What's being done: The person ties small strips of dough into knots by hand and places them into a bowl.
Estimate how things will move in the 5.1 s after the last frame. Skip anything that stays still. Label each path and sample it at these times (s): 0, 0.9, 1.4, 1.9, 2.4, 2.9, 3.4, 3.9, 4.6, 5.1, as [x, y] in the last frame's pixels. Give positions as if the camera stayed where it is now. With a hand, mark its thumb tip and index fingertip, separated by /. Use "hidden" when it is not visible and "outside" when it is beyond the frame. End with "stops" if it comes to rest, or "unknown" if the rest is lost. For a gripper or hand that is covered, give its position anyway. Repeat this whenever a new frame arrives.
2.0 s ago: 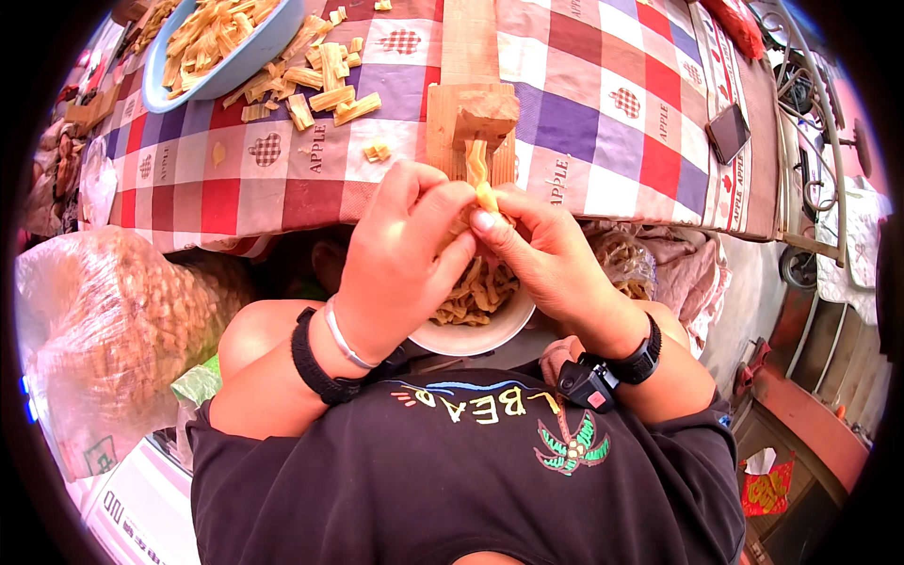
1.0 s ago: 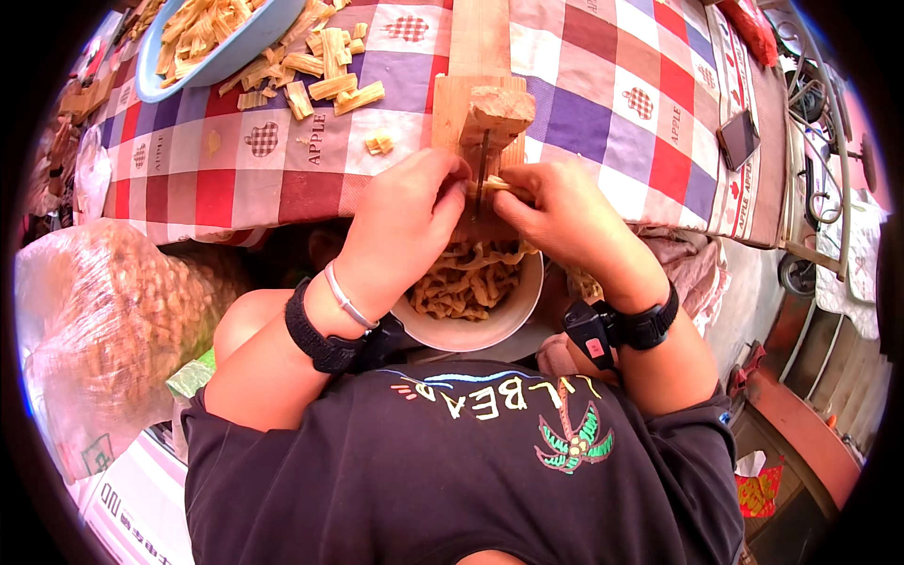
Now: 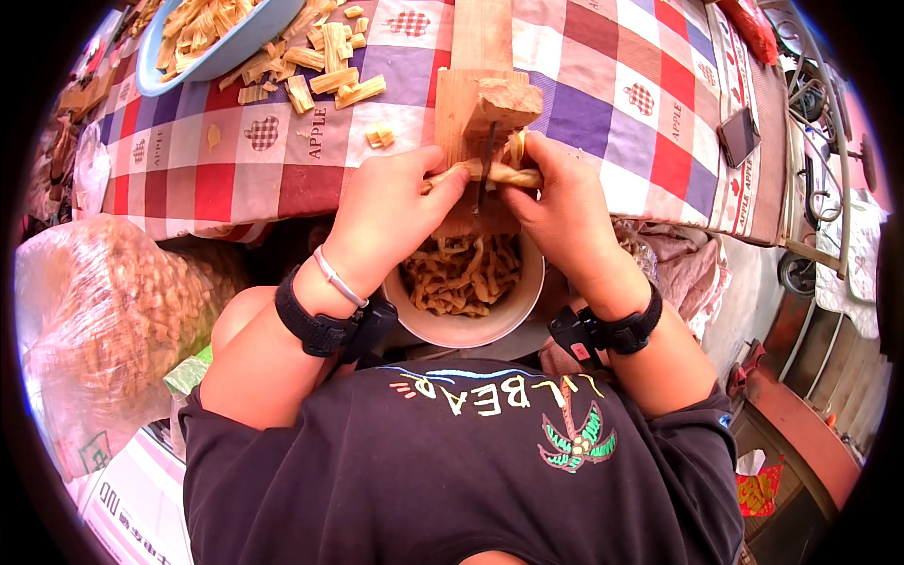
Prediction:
bunch of yellow dough strips: [518, 155] [566, 153] [532, 240] [535, 220] [534, 174] [524, 173] [527, 226] [537, 224] [538, 173] [564, 183]
left hand: [457, 175]/[437, 174] [459, 183]/[443, 177] [470, 178]/[454, 183] [478, 213]/[452, 238] [465, 189]/[454, 180] [450, 179]/[442, 170] [408, 141]/[488, 163] [465, 210]/[474, 190] [466, 184]/[462, 172] [500, 221]/[515, 205]
right hand: [498, 172]/[509, 162] [528, 157]/[526, 165] [508, 257]/[501, 263] [505, 236]/[511, 240] [508, 189]/[513, 187] [513, 185]/[516, 179] [462, 250]/[481, 220] [501, 243]/[496, 233] [510, 184]/[512, 169] [519, 184]/[513, 187]

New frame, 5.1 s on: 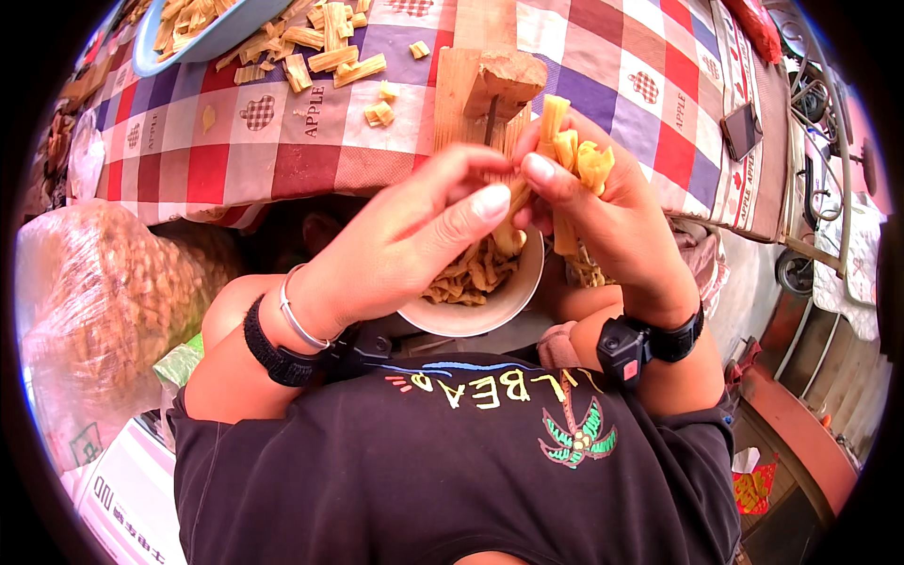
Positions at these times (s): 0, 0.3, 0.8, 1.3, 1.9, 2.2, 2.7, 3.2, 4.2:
bunch of yellow dough strips: [573, 160] [573, 143] [567, 138] [549, 192] [550, 164] [544, 154] [573, 152] [567, 135] [589, 151]
knotted yellow dough strip: hidden hidden hidden hidden hidden hidden [478, 222] [480, 152] [473, 231]
left hand: [506, 197]/[521, 183] [464, 179]/[451, 184] [428, 140]/[443, 135] [468, 188]/[462, 165] [473, 165]/[476, 158] [466, 164]/[468, 152] [487, 176]/[480, 151] [462, 161]/[453, 154] [480, 167]/[476, 172]
right hand: [527, 158]/[519, 164] [526, 142]/[527, 148] [528, 132]/[524, 140] [502, 211]/[490, 207] [508, 177]/[515, 191] [507, 165]/[507, 166] [536, 146]/[512, 151] [524, 135]/[524, 133] [548, 153]/[538, 142]

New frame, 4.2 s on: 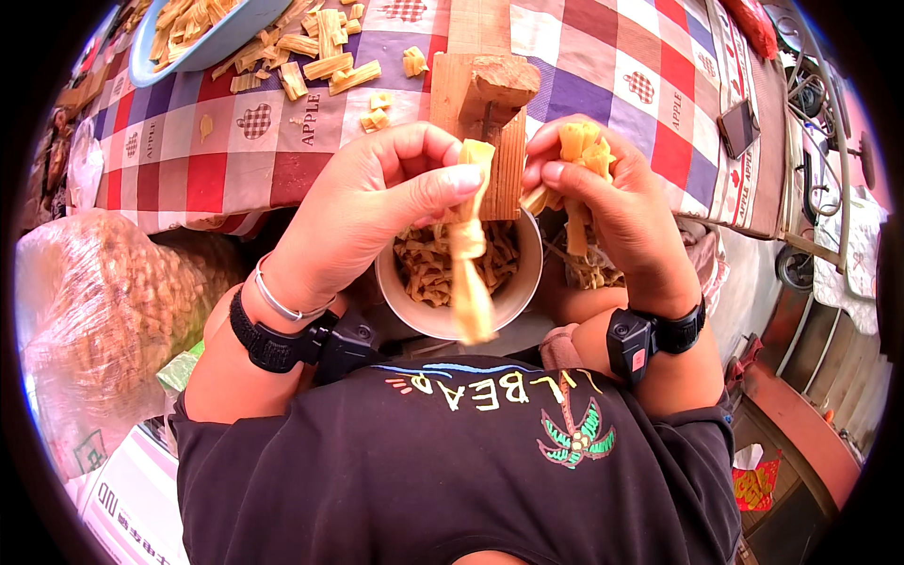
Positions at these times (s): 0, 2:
bunch of yellow dough strips: [583, 155] [559, 154]
left hand: [475, 174]/[471, 178] [492, 187]/[496, 190]
right hand: [543, 158]/[533, 147] [510, 157]/[520, 146]

